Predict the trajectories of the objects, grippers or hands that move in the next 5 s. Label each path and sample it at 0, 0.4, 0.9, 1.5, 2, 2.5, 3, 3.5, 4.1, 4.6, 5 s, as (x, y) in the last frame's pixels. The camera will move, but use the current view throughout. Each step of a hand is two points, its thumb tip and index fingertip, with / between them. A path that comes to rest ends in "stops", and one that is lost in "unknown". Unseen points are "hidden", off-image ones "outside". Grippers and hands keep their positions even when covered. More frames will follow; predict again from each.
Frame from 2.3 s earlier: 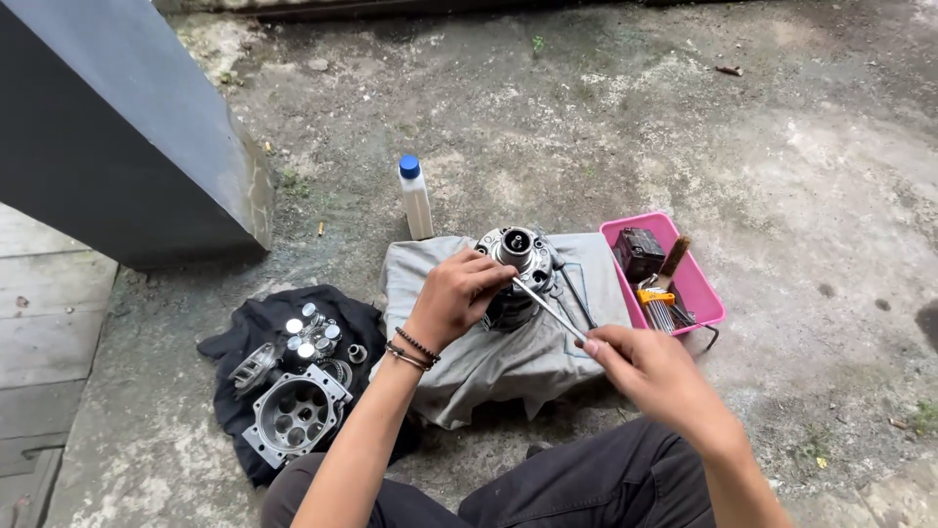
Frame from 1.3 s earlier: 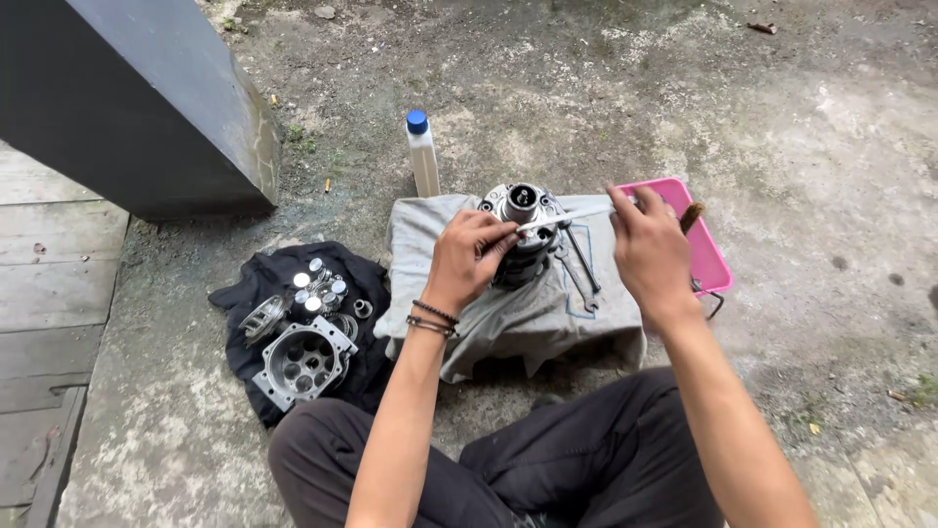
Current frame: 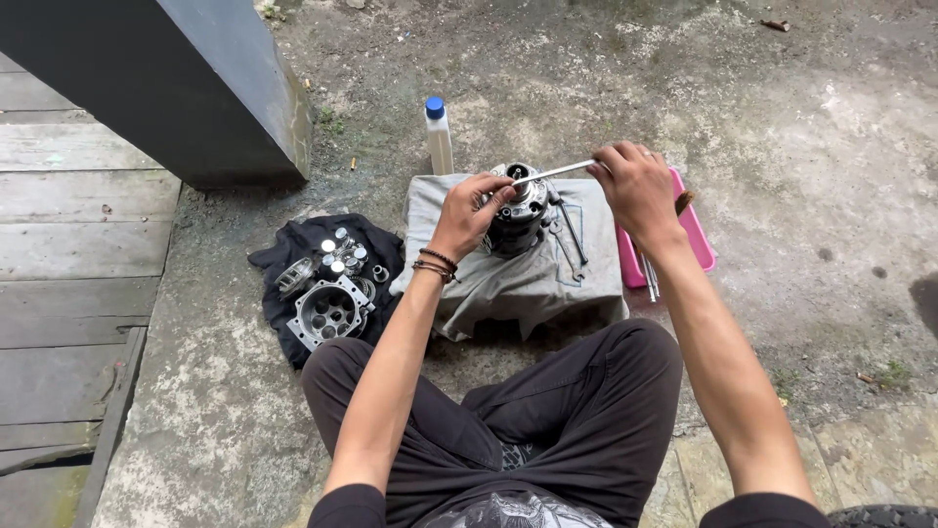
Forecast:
long silver hex key: (555, 172) (554, 206) (544, 241) (530, 245) (517, 248) (557, 174) (548, 161) (558, 170) (544, 243) (529, 251) (541, 246)
right hand: (591, 167)/(596, 160) (594, 219)/(599, 223) (561, 283)/(562, 273) (545, 292)/(543, 281) (513, 299)/(506, 296) (602, 168)/(597, 155) (574, 150)/(578, 130) (589, 172)/(595, 164) (559, 286)/(555, 284) (536, 303)/(535, 305) (564, 295)/(563, 297)

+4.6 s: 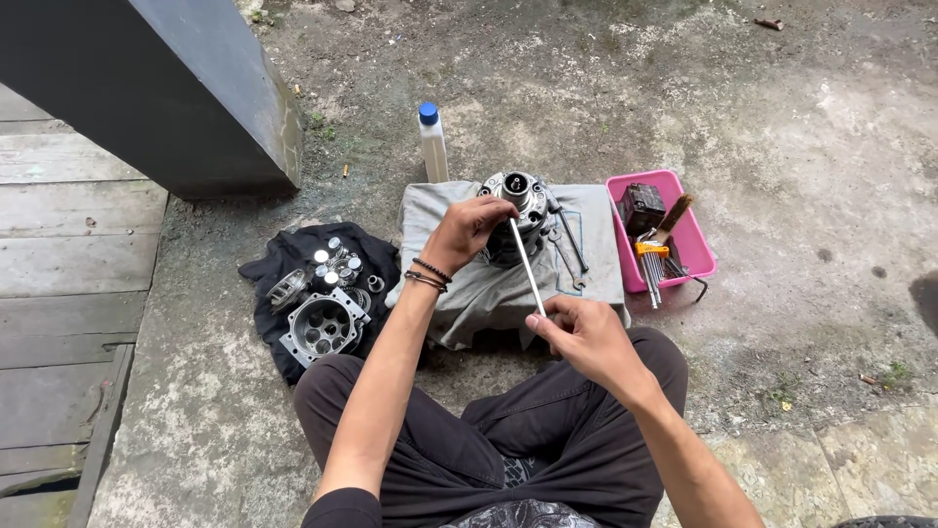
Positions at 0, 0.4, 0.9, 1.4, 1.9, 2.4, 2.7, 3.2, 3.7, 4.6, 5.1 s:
long silver hex key: (528, 268) (539, 263) (542, 174) (545, 170) (559, 233) (526, 265) (525, 267) (545, 179) (545, 167) (527, 259) (561, 216)
left hand: (504, 214)/(518, 213) (501, 216)/(515, 212) (506, 209)/(513, 193) (509, 210)/(519, 190) (504, 209)/(518, 202) (504, 212)/(515, 207) (504, 214)/(515, 208) (507, 209)/(510, 199) (509, 199)/(513, 186) (505, 212)/(514, 205) (508, 212)/(514, 204)
right hand: (536, 322)/(535, 324) (564, 312)/(562, 314) (570, 167)/(563, 128) (575, 151)/(571, 132) (589, 262)/(593, 257) (536, 319)/(529, 305) (538, 322)/(536, 316) (589, 203)/(587, 138) (576, 154)/(577, 142) (539, 315)/(541, 309) (625, 248)/(604, 226)

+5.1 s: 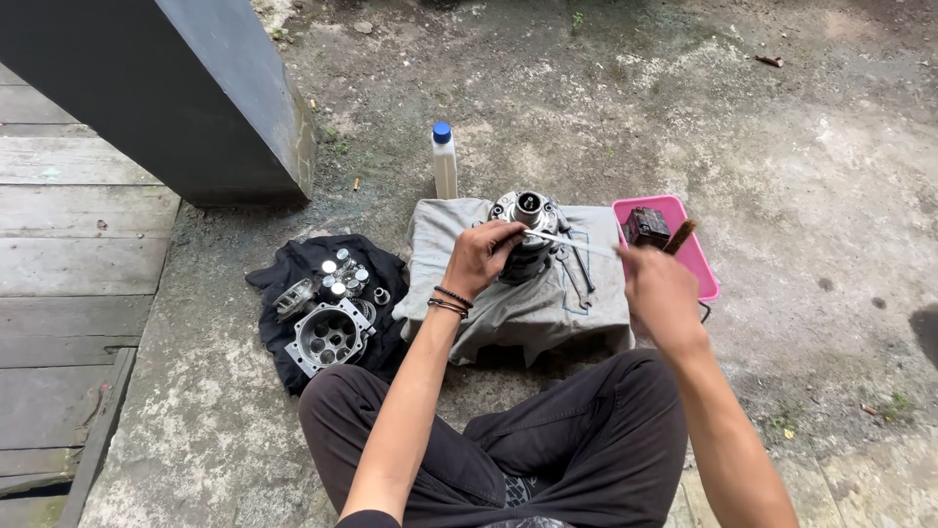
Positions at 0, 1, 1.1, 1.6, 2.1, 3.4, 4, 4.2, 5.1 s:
long silver hex key: (573, 242) (566, 202) (572, 219) (553, 270) (534, 283) (558, 197) (560, 263) (551, 271) (573, 241)
right hand: (634, 276)/(614, 253) (603, 196)/(607, 189) (615, 224)/(620, 220) (577, 320)/(576, 316) (542, 338)/(544, 349) (587, 188)/(587, 170) (591, 306)/(599, 328) (575, 320)/(588, 345) (624, 262)/(623, 266)

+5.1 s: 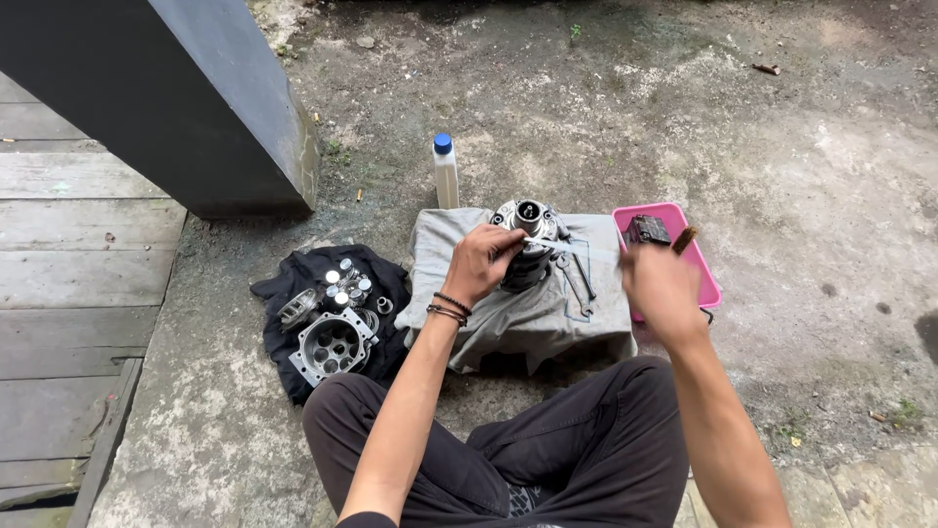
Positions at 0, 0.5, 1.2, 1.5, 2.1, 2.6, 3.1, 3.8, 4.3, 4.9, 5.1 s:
long silver hex key: (575, 249) (554, 212) (573, 220) (567, 254) (559, 272) (544, 286) (572, 271) (556, 211) (571, 240) (548, 290) (539, 297)
left hand: (518, 245)/(524, 234) (518, 247)/(523, 236) (505, 228)/(519, 211) (522, 238)/(529, 215) (522, 244)/(528, 236) (522, 246)/(530, 240) (523, 248)/(534, 240) (519, 246)/(525, 238) (521, 240)/(527, 237) (521, 249)/(527, 242) (520, 249)/(529, 244)
right hand: (626, 269)/(625, 273) (574, 206)/(578, 166) (605, 244)/(619, 256) (593, 285)/(611, 296) (580, 299)/(586, 314) (558, 323)/(545, 333) (612, 308)/(605, 303) (569, 212)/(579, 171) (607, 256)/(609, 250) (564, 338)/(558, 329) (547, 353)/(540, 340)

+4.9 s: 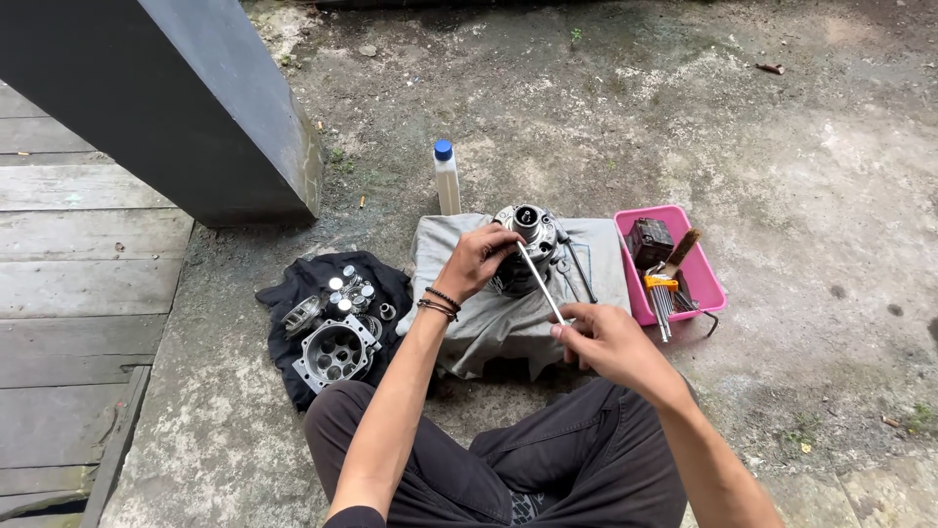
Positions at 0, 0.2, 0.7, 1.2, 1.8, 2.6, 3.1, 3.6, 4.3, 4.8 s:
long silver hex key: (542, 286) (534, 293) (567, 228) (556, 205) (566, 251) (538, 291) (530, 297) (569, 231) (564, 213) (549, 277)
left hand: (516, 247)/(522, 240) (516, 247)/(524, 241) (519, 243)/(523, 236) (519, 243)/(522, 237) (518, 232)/(531, 222) (519, 245)/(530, 239) (516, 245)/(530, 239) (520, 245)/(526, 235) (519, 233)/(525, 225) (517, 242)/(521, 234)
right hand: (558, 333)/(553, 325) (542, 347)/(535, 335) (616, 252)/(605, 200) (569, 201)/(570, 179) (592, 278)/(599, 278) (544, 344)/(541, 323) (536, 357)/(541, 369) (611, 235)/(602, 225) (599, 210)/(604, 203) (569, 320)/(568, 319)

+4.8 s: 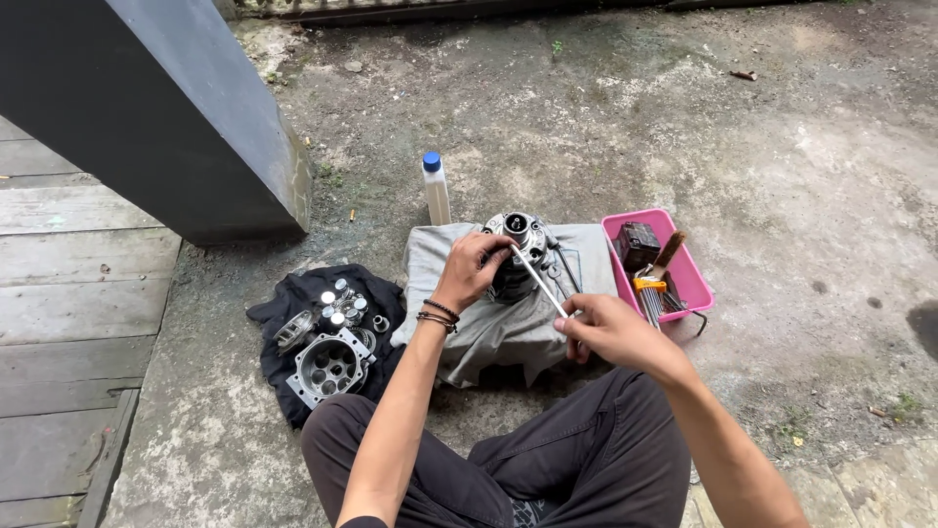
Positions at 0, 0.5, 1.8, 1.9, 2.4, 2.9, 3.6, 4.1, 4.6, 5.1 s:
long silver hex key: (541, 285) (536, 297) (559, 227) (559, 242) (539, 292) (541, 302) (540, 219) (552, 236) (538, 291) (520, 301)
right hand: (561, 326)/(561, 325) (548, 348)/(552, 352) (597, 227)/(595, 222) (600, 258)/(601, 257) (561, 341)/(559, 343) (563, 353)/(563, 363) (568, 214)/(566, 178) (597, 242)/(602, 236) (564, 346)/(554, 336) (524, 360)/(516, 344)

